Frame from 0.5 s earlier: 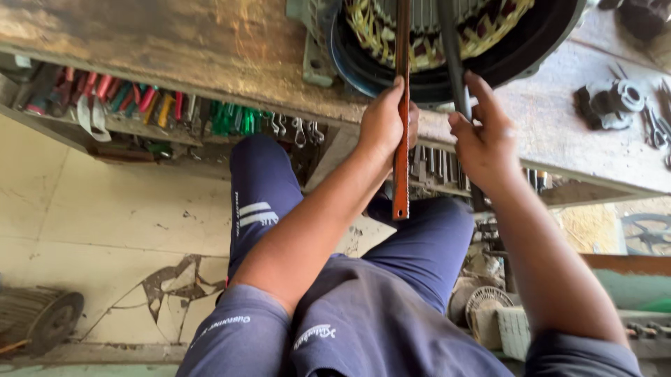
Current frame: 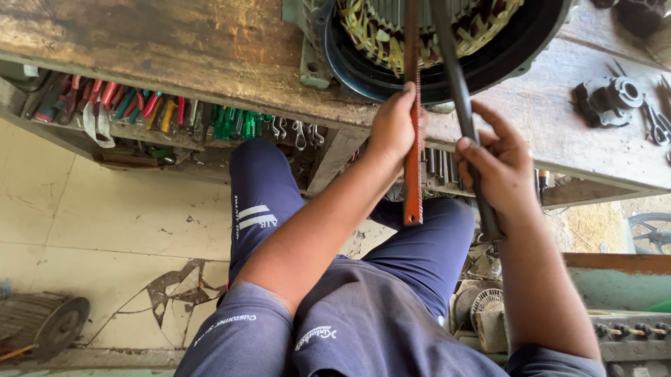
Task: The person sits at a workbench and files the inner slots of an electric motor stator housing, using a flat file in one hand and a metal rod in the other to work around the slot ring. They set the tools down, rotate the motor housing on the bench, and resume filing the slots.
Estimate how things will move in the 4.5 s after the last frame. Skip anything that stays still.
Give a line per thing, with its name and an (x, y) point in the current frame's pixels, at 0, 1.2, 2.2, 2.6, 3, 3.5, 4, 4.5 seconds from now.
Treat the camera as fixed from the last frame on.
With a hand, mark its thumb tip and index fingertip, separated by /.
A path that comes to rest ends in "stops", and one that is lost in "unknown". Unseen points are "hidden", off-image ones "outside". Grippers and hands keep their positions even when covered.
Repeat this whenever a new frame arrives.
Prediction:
dark metal rod: (463, 110) (455, 106) (460, 95) (493, 76) (465, 77) (472, 67) (457, 74) (470, 65)
left hand: (410, 85)/(419, 110) (401, 97)/(414, 121) (406, 87)/(417, 112) (405, 102)/(416, 124) (408, 94)/(421, 117) (412, 93)/(427, 110) (413, 88)/(431, 104) (414, 87)/(433, 101)
right hand: (463, 143)/(472, 105) (459, 138)/(468, 96) (466, 117)/(472, 76) (487, 94)/(503, 50) (464, 106)/(470, 65) (468, 94)/(477, 56) (457, 90)/(464, 57) (463, 85)/(471, 50)

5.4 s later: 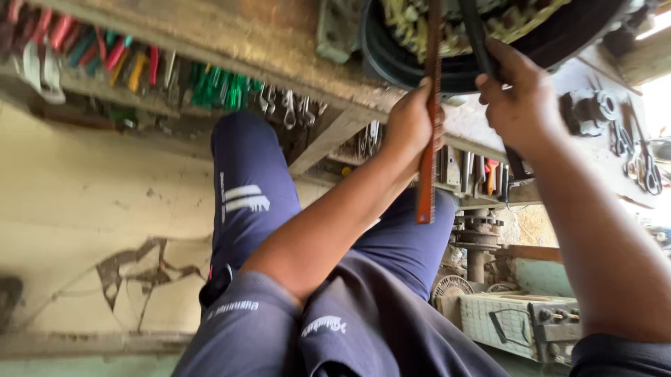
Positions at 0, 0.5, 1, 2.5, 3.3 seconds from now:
orange hacksaw blade: (432, 86) (422, 91) (400, 108) (433, 82) (434, 83)
dark metal rod: (482, 61) (495, 88) (444, 151) (489, 66) (480, 61)
left hand: (427, 80)/(437, 102) (417, 92)/(424, 119) (398, 114)/(397, 139) (428, 78)/(438, 102) (430, 79)/(439, 103)
right hand: (485, 74)/(493, 35) (495, 134)/(503, 99) (442, 201)/(445, 155) (475, 85)/(494, 38) (480, 84)/(493, 48)

